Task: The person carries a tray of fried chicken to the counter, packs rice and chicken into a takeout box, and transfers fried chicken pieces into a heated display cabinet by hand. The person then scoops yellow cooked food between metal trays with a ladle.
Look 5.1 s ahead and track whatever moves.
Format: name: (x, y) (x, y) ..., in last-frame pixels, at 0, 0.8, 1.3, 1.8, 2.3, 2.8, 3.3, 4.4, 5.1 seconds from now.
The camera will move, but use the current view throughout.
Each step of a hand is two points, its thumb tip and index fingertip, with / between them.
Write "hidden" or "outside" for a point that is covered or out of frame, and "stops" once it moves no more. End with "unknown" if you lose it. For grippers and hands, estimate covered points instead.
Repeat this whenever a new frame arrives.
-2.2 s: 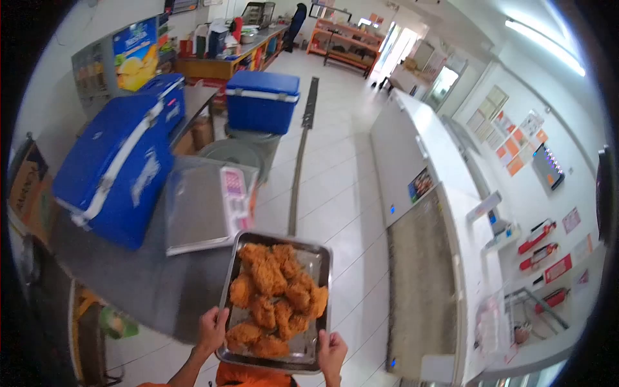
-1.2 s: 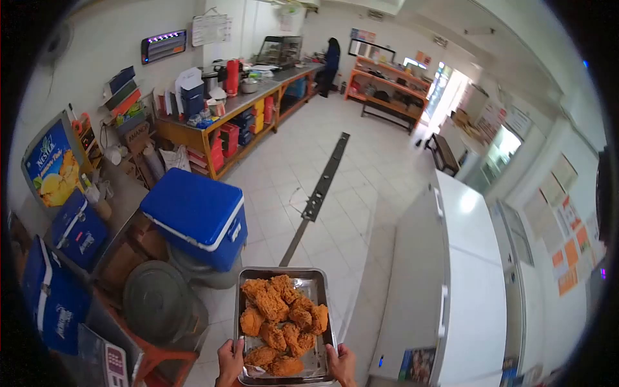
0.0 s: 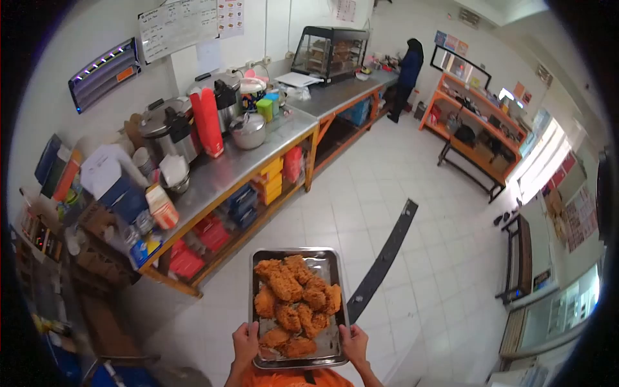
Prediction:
metal tray of fried chicken: (298, 308) (318, 172) (333, 119) (359, 78) (353, 79) stops
left hand: (256, 322)/(250, 337) (305, 124)/(302, 130) (327, 70)/(325, 74) (346, 35)/(345, 38) (358, 41)/(354, 45) (358, 42)/(357, 46) (363, 43)/(361, 46) (363, 65)/(362, 68) (364, 70)/(363, 74)
right hand: (342, 326)/(345, 335) (347, 122)/(350, 129) (358, 73)/(360, 77) (374, 37)/(376, 41) (382, 38)/(383, 42) (412, 55)/(417, 59) (406, 60)/(409, 65) (393, 89)/(396, 93) (386, 87)/(389, 93)

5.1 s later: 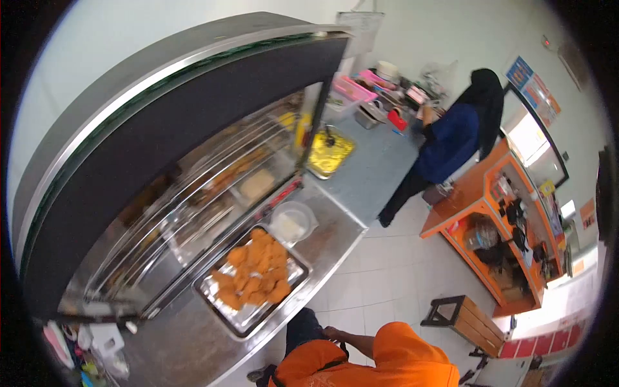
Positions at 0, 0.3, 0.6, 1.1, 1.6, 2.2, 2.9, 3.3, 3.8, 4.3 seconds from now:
left hand: (239, 358)/(238, 358) outside outside outside unknown
right hand: (317, 329)/(321, 335) (279, 346)/(290, 344) (216, 377)/(224, 368) outside unknown

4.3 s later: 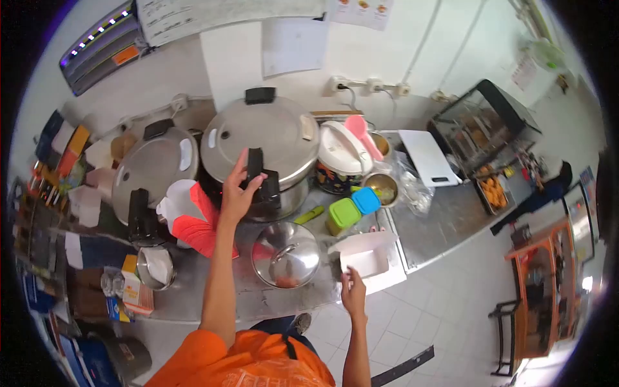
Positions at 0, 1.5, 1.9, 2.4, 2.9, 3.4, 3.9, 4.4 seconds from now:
paper takeout box: (365, 258) (357, 255) (357, 255) (352, 262) (416, 259) (449, 227) (471, 208) (475, 204)
large steel rice cooker lid: (260, 138) (282, 100) (265, 144) (269, 140) stops
wrapped rice ball: hidden (310, 187) (366, 263) (343, 269) (407, 264) (456, 231) (483, 208) (463, 215)
left hand: (261, 178)/(246, 148) (250, 62)/(236, 41) (266, 176)/(251, 153) (340, 263)/(330, 263) (394, 259)/(383, 257) (448, 221)/(441, 219) (479, 198)/(475, 197) (465, 200)/(459, 203)
right hand: (344, 275)/(348, 269) (315, 186)/(301, 169) (362, 266)/(377, 251) (385, 286)/(392, 277) (440, 277)/(442, 270) (447, 226)/(454, 221) (485, 200)/(488, 203) (472, 205)/(465, 208)

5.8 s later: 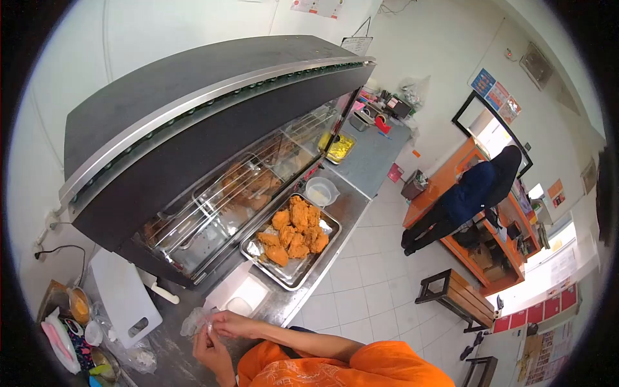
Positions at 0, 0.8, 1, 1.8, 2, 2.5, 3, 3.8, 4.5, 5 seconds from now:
sliding glass cabinet door: (198, 223) (198, 223) (198, 223) (198, 223) (209, 222) (253, 180) (265, 173) stops
fried chicken piece: hidden hidden hidden hidden hidden hidden hidden (170, 235) (180, 238) (210, 206)
left hand: (210, 330)/(205, 323) (247, 338)/(243, 333) (264, 338)/(260, 334) (215, 314)/(198, 298) (204, 277)/(176, 267) (228, 310)/(225, 304) outside (241, 381)/(238, 378) (246, 384)/(243, 382) outside/(248, 386)
right hand: (210, 325)/(204, 326) (230, 298)/(208, 311) (231, 293)/(207, 308) (239, 278)/(235, 281) (274, 272)/(270, 272) (198, 255)/(195, 248) (153, 236)/(159, 236) (173, 239)/(173, 224) (192, 233)/(188, 224) (199, 213)/(204, 200)

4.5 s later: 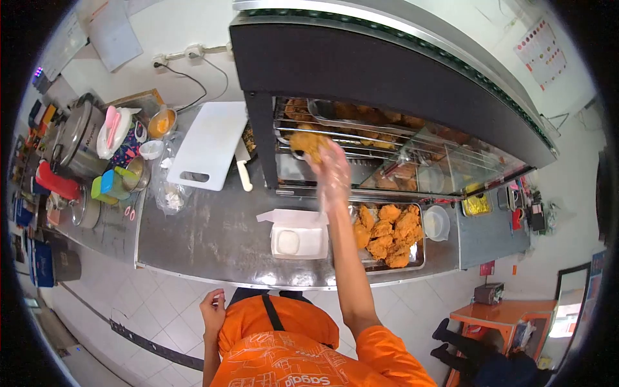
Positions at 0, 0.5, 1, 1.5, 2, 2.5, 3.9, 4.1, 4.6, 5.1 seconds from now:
fried chicken piece: (308, 143) (354, 144) hidden hidden hidden hidden hidden hidden hidden hidden
fried chicken piece: hidden hidden hidden hidden (358, 141) (312, 197) (201, 147) stops
white plastic cutting board: (209, 145) (209, 145) (209, 145) (209, 145) (209, 145) (209, 145) (166, 103) stops
dark stone pestle: hidden hidden hidden hidden hidden hidden (219, 149) (202, 130) (203, 128) (200, 122)
left hand: (222, 295)/(222, 291) (220, 302)/(220, 297) (218, 304)/(218, 299) (220, 302)/(219, 296) (218, 302)/(217, 296) (192, 200)/(195, 198) (150, 93)/(159, 95) (152, 93)/(161, 95) (149, 95)/(159, 96) (147, 92)/(156, 93)
right hand: (322, 149)/(324, 140) (341, 141)/(354, 135) (350, 134)/(357, 129) (351, 134)/(358, 129) (348, 139)/(360, 131) (335, 198)/(320, 183) (211, 144)/(227, 144) (195, 125)/(210, 123) (194, 127)/(209, 119) (191, 117)/(208, 114)

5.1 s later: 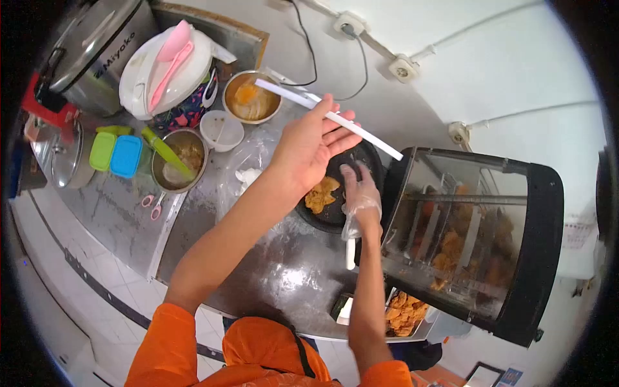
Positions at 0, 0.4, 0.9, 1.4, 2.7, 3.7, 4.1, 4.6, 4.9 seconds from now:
fried chicken piece: (321, 194) (321, 194) (321, 194) (321, 194) (320, 178) (359, 243) (377, 334) (372, 311) (373, 311)
white plastic cutting board: (329, 116) (325, 121) (337, 121) (338, 124) (334, 127) (341, 142) (348, 197) (342, 205) (344, 207)
dark stone pestle: (350, 176) (338, 179) (336, 195) (338, 180) (366, 204) hidden hidden hidden hidden
left hand: (330, 93)/(337, 104) (323, 104)/(331, 115) (341, 103)/(345, 110) (340, 112)/(344, 121) (337, 116)/(341, 124) (349, 139)/(351, 138) (328, 237)/(333, 227) (308, 250)/(307, 243) (307, 250)/(303, 240)
right hand: (346, 165)/(358, 164) (330, 187)/(353, 181) (331, 193)/(350, 189) (335, 177)/(350, 174) (308, 190)/(327, 175) (377, 244)/(368, 223) (390, 339)/(388, 321) (373, 319)/(380, 307) (368, 321)/(369, 317)

